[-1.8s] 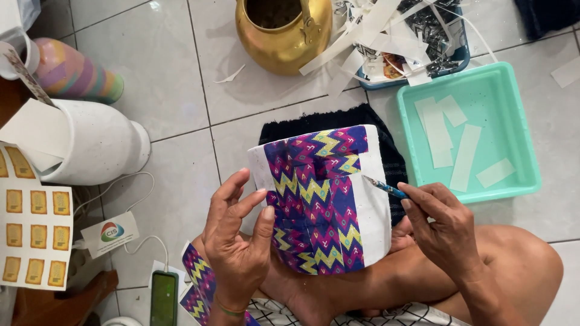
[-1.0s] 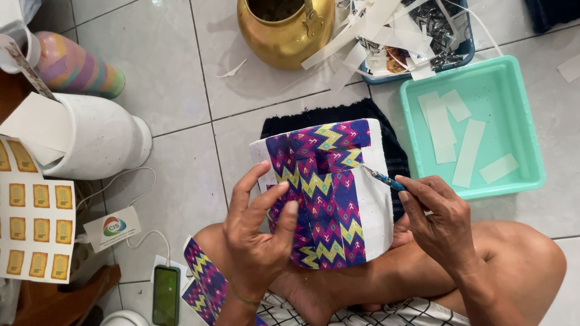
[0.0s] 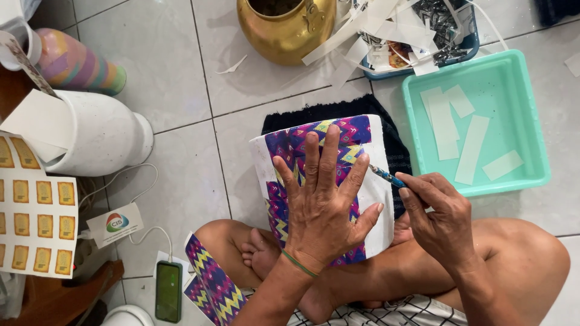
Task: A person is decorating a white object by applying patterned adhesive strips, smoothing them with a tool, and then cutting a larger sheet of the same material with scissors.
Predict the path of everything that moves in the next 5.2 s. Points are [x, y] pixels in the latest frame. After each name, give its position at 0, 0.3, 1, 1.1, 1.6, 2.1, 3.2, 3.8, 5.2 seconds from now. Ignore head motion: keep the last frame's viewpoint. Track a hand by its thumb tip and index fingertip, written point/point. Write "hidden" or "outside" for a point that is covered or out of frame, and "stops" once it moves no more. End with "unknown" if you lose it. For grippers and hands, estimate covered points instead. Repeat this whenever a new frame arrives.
left hand: [378, 204]/[367, 155] [378, 207]/[367, 155] [382, 208]/[368, 155] [382, 207]/[368, 155] [355, 169]/[350, 162] [356, 159]/[353, 165] [327, 168]/[328, 163] [345, 185]/[337, 178] [349, 157]/[347, 166]

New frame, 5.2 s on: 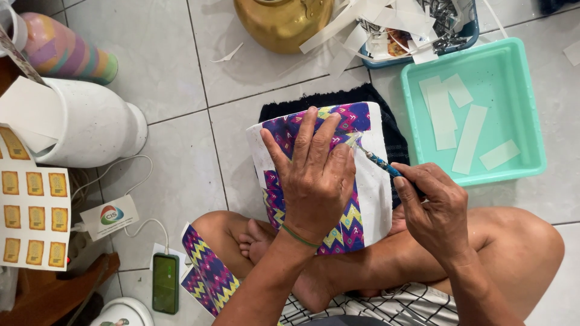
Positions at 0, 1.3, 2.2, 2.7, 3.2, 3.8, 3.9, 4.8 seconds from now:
blue craft knife: [383, 165] [382, 164] [385, 167] [391, 182] [372, 182] stops
left hand: [348, 146]/[345, 155] [337, 178]/[326, 148] [336, 175]/[325, 152] [337, 176]/[324, 151] [336, 176]/[323, 151] [336, 177]/[324, 150] [336, 176]/[325, 151] [337, 179]/[317, 142]
right hand: [399, 178]/[395, 164] [397, 177]/[393, 165] [401, 181]/[397, 169] [388, 174]/[386, 155] [394, 178]/[366, 151] stops

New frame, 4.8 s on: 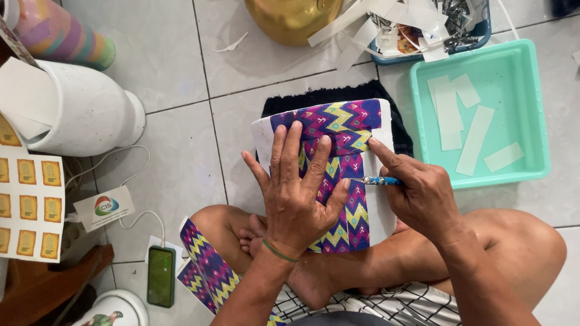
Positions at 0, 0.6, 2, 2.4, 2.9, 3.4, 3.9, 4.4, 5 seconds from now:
blue craft knife: [380, 181] [381, 180] [404, 112] stops
left hand: [346, 176]/[327, 137] [344, 174]/[334, 141] [337, 133]/[320, 112] [338, 136]/[322, 110] [340, 136]/[322, 110] [339, 133]/[321, 111] [335, 123]/[323, 109] [342, 146]/[323, 108] [337, 146]/[323, 109]
right hand: [399, 175]/[373, 145] [402, 175]/[374, 145] [373, 136]/[406, 101] [375, 138]/[407, 100] [376, 136]/[406, 101] [378, 137]/[406, 101] [384, 132]/[406, 102] [382, 137]/[406, 103] [377, 139]/[407, 102]

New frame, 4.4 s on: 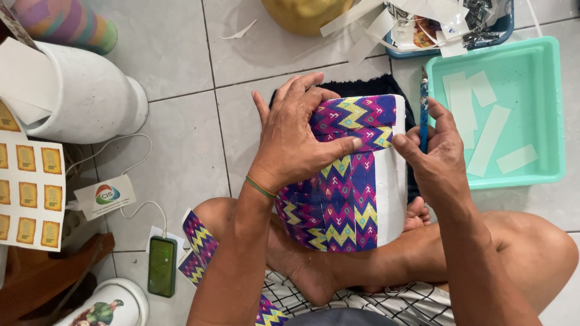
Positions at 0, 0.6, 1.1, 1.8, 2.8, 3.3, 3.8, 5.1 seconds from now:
white ceramic pot with purple zigzag strips: [341, 172] [341, 172] [326, 174] [314, 175] [313, 175] [313, 176] [313, 176] [330, 194]
blue craft knife: [424, 108] [424, 108] [403, 110] [392, 109] [393, 110] [392, 110] [392, 109] [423, 168]
left hand: [360, 144]/[340, 103] [354, 144]/[339, 104] [323, 146]/[308, 108] [310, 147]/[297, 111] [311, 148]/[298, 110] [310, 146]/[298, 109] [310, 142]/[298, 109] [305, 211]/[271, 168]
right hand: [400, 135]/[425, 100] [394, 137]/[426, 99] [365, 140]/[403, 102] [356, 142]/[393, 103] [355, 141]/[391, 103] [355, 142]/[389, 103] [355, 139]/[387, 103] [403, 187]/[411, 170]

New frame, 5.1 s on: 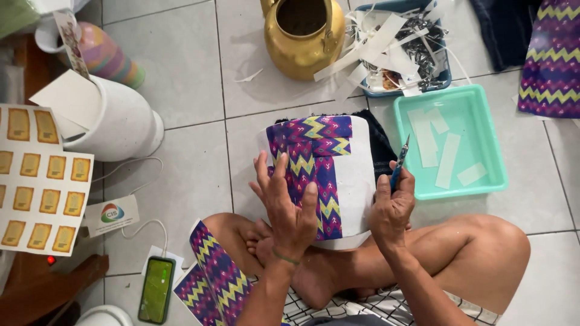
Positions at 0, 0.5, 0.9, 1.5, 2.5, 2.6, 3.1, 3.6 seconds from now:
blue craft knife: [400, 163] [401, 184] [403, 184] [423, 166] [417, 168] [417, 168] [418, 159] hidden
large purple zigzag patterned sheet: [216, 281] [216, 281] [216, 281] [216, 281] [216, 281] [216, 281] [216, 281] [231, 278]
left hand: [314, 184]/[287, 154] [290, 212]/[267, 186] [300, 209]/[276, 185] [244, 237]/[210, 215] [346, 201]/[310, 171] [342, 202]/[308, 171] [270, 234]/[237, 206] [211, 289]/[175, 279]
right hand: [386, 179]/[391, 166] [387, 198]/[396, 184] [391, 197]/[395, 184] [419, 181]/[416, 173] [413, 184]/[409, 176] [414, 184]/[409, 177] [415, 173]/[413, 168] [379, 173]/[389, 182]

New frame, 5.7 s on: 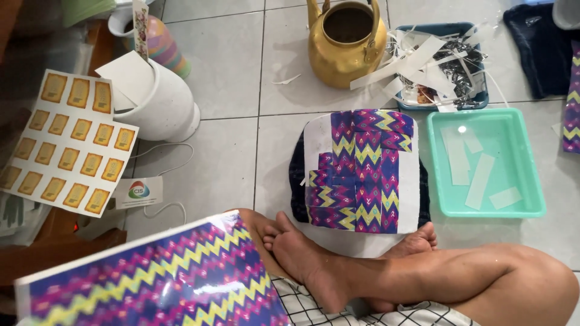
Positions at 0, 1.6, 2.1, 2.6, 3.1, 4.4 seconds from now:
black-handled scissors: hidden [363, 292] [352, 285] [352, 286] [350, 285] [348, 281]
right hand: [276, 277]/[261, 283] [352, 320]/[356, 302] [351, 317]/[346, 291] [355, 315]/[345, 290] [352, 321]/[343, 291] [346, 307]/[337, 283]

